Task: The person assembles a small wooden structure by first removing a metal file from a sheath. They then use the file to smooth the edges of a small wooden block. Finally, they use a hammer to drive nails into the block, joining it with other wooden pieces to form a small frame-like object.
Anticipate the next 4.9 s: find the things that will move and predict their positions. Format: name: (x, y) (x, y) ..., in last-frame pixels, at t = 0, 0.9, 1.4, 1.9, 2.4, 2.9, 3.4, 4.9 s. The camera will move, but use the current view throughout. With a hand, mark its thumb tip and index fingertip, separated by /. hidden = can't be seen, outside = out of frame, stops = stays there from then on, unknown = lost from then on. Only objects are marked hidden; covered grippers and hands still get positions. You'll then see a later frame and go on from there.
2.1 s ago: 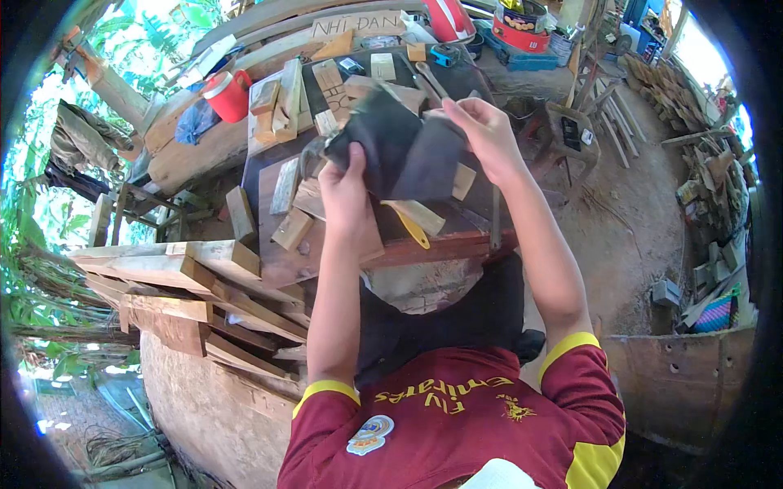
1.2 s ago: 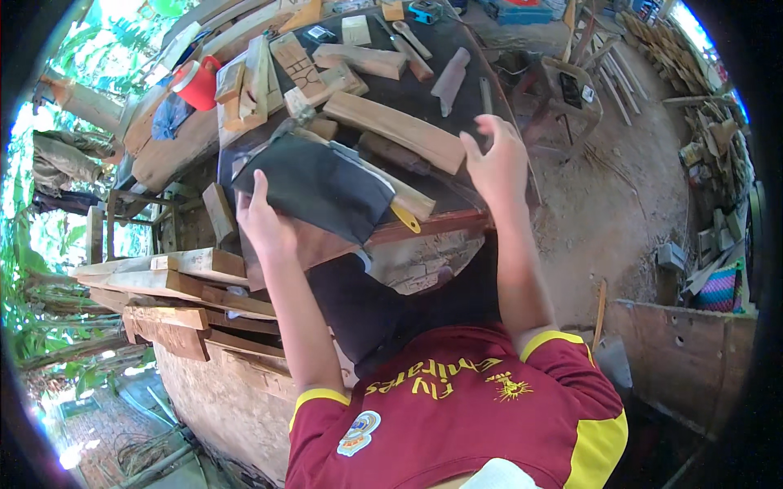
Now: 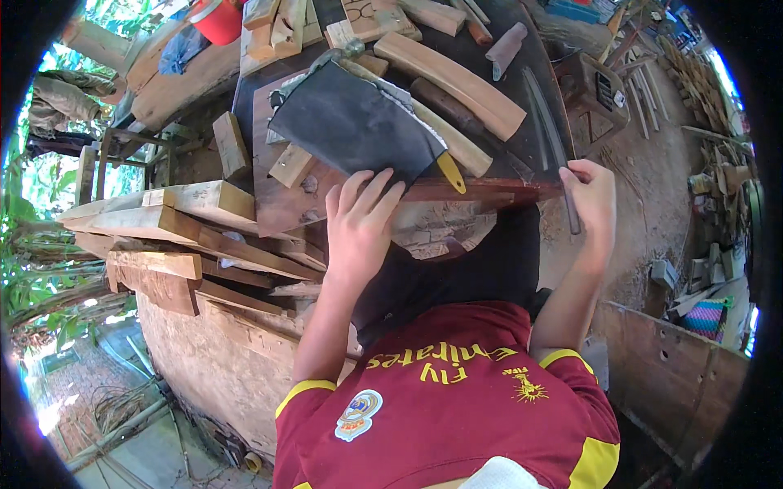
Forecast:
black sandpaper sheet: (352, 122) (344, 160) (344, 169) (345, 179) (349, 184) stops
long metal saw blade: (554, 144) (461, 192) (461, 190) (448, 206) (445, 224) (439, 224) (438, 224) (432, 220)
left hand: (390, 207)/(398, 187) (378, 258)/(336, 227) (370, 236)/(378, 236) (361, 243)/(368, 235) (366, 249)/(373, 239) (334, 254)/(353, 240) (333, 258)/(351, 241) (352, 253)/(351, 240)
right hand: (559, 169)/(567, 161) (428, 204)/(431, 205) (424, 210)/(430, 201) (421, 223)/(425, 213) (420, 231)/(424, 212) (417, 234)/(425, 223) (413, 233)/(426, 221) (422, 266)/(432, 252)

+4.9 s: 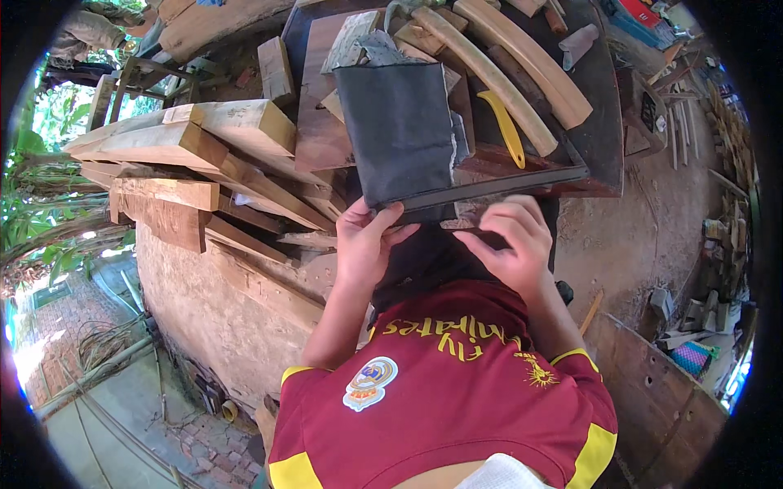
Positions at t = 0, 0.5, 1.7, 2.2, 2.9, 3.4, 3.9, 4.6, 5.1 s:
black sandpaper sheet: (398, 134) (401, 136) (405, 137) (409, 139) (413, 141) (412, 143) (407, 162) stops
long metal saw blade: (485, 188) (512, 195) (531, 190) (529, 198) (480, 191) (501, 188) (503, 181) (508, 174) (505, 167)
left hand: (394, 206)/(395, 192) (394, 209)/(399, 196) (396, 201)/(400, 191) (397, 201)/(397, 188) (404, 190)/(394, 177) (406, 191)/(393, 176) (411, 206)/(404, 183) (407, 206)/(407, 188) (415, 204)/(409, 190)
right hand: (466, 233)/(481, 221) (458, 219)/(447, 205) (461, 212)/(446, 192) (461, 215)/(452, 198) (468, 198)/(478, 178) (454, 201)/(451, 205) (457, 194)/(455, 198) (449, 201)/(457, 182) (454, 195)/(462, 183)

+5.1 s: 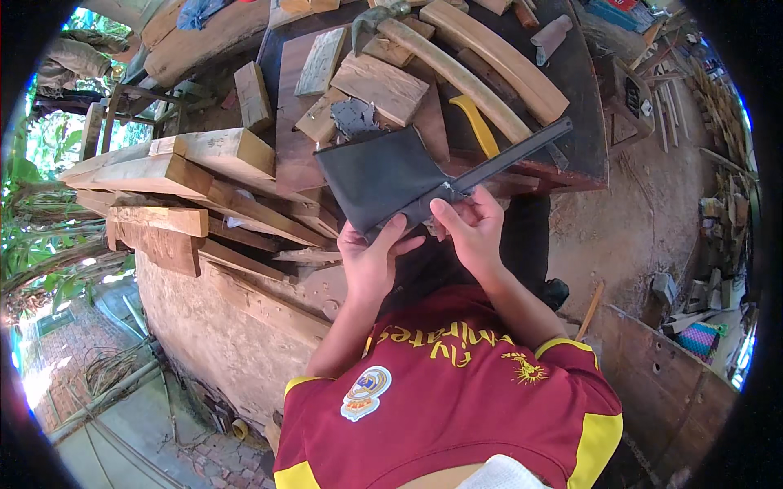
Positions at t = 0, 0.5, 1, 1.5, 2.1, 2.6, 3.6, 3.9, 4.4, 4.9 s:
black sandpaper sheet: (384, 181) (385, 177) (392, 179) (391, 185) (399, 182) (393, 182) (415, 183) (416, 180) (414, 182) (449, 189)
long metal saw blade: (483, 171) (488, 159) (487, 152) (485, 148) (494, 142) (497, 148) (517, 152) (513, 148) (498, 137) (542, 147)
left hand: (396, 217)/(389, 203) (390, 213)/(390, 199) (403, 217)/(405, 204) (405, 219)/(406, 210) (415, 217)/(418, 208) (409, 212)/(407, 201) (426, 208)/(423, 196) (425, 205)/(419, 188) (424, 203)/(422, 190) (453, 209)/(455, 192)
right hand: (434, 204)/(442, 192) (417, 215)/(411, 199) (426, 207)/(421, 195) (423, 199)/(420, 197) (433, 201)/(427, 197) (434, 185)/(427, 192) (452, 212)/(449, 202) (447, 205)/(448, 193) (455, 190)/(451, 181) (481, 214)/(468, 186)

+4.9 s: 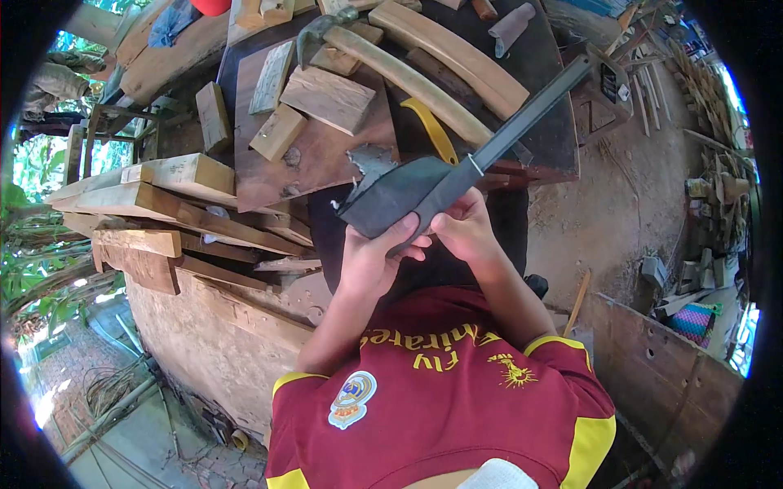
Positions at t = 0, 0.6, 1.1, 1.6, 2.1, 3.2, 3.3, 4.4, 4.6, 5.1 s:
black sandpaper sheet: (404, 196) (417, 196) (425, 194) (465, 202) (450, 211) (411, 222) (408, 221) (395, 224) (391, 224) (401, 236)
long metal saw blade: (499, 143) (494, 133) (497, 122) (493, 104) (495, 119) (416, 116) (412, 116) (337, 115) (315, 123) (316, 128)
left hand: (409, 215)/(412, 197) (421, 220)/(422, 207) (406, 222)/(409, 202) (446, 242)/(462, 217) (440, 215)/(439, 209) (423, 239)/(434, 237) (422, 243)/(432, 240) (385, 227)/(385, 196) (383, 222)/(376, 201) (394, 232)/(385, 207)
right hand: (437, 219)/(424, 191) (432, 192)/(427, 177) (443, 187)/(437, 172) (451, 192)/(439, 175) (443, 190)/(424, 170) (422, 220)/(428, 226) (419, 222)/(426, 227) (397, 235)/(403, 222) (394, 235)/(403, 223) (406, 242)/(413, 232)

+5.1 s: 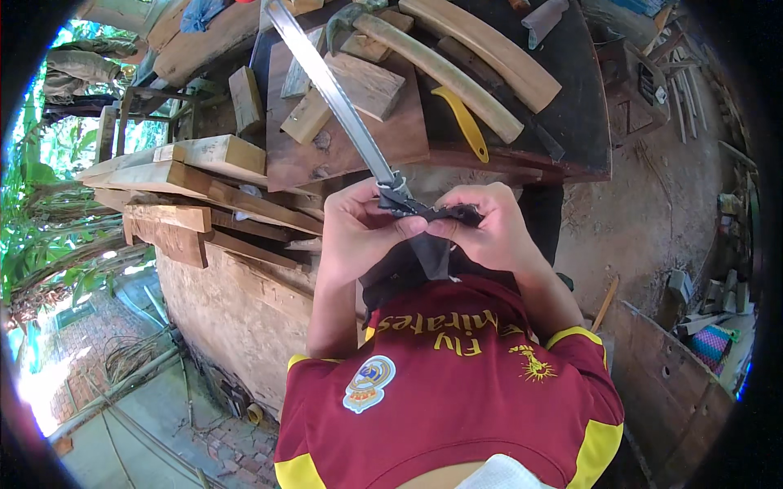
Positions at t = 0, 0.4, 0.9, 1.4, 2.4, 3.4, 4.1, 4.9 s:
black sandpaper sheet: (425, 222) (426, 219) (418, 214) (411, 210) (415, 205) (505, 210) (482, 211) (603, 206)
long metal saw blade: (345, 112) (342, 117) (312, 126) (287, 145) (315, 155) (525, 97) (438, 135) (641, 117)
left hand: (418, 218)/(410, 193) (418, 205)/(415, 186) (406, 203)/(401, 186) (401, 201)/(392, 182) (429, 215)/(427, 213) (457, 233)/(455, 223) (325, 137)/(301, 118) (332, 47)/(307, 34)
right hand: (429, 229)/(438, 219) (429, 217)/(440, 206) (452, 196)/(456, 184) (432, 246)/(437, 215) (447, 225)/(444, 209) (503, 208)/(493, 208) (480, 224)/(479, 216) (592, 215)/(581, 206)

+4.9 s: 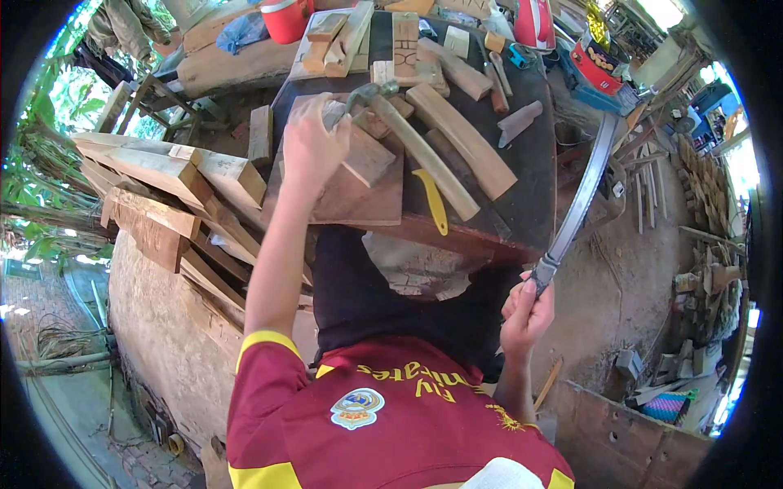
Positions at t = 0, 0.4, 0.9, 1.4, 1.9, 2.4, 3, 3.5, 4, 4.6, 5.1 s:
black sandpaper sheet: (541, 278) (556, 305) (585, 295) (576, 330) (565, 296) (553, 273) (495, 265) (420, 228) (453, 248) (486, 273) (462, 281)
long metal saw blade: (581, 204) (594, 242) (633, 244) (612, 295) (601, 245) (578, 217) (509, 195) (397, 168) (443, 178) (489, 198) (462, 207)
wooden-handled claw hammer: (416, 147) (394, 155) (518, 207) (517, 173) (521, 157) (538, 156) stops
weathered gray wooden block: (320, 123) (320, 123) (320, 123) (320, 123) (320, 123) (320, 123) (320, 123) (320, 123) (320, 123) (321, 112) (356, 209)
left hand: (347, 116)/(331, 98) (344, 87)/(333, 93) (519, 111)/(502, 110) (524, 106)/(512, 107) (522, 99)/(509, 98) (375, 161)/(375, 150) (299, 207)/(297, 198) (319, 190)/(312, 158) (311, 182)/(294, 148) (314, 125)/(300, 112) (342, 210)/(343, 195)
right hand: (530, 284)/(522, 278) (548, 309)/(541, 306) (577, 297)/(569, 294) (569, 330)/(564, 327) (556, 299)/(551, 298) (543, 279)/(535, 279) (486, 273)/(482, 270) (418, 239)/(423, 234) (447, 256)/(446, 252) (478, 281)/(473, 278) (455, 289)/(452, 288)

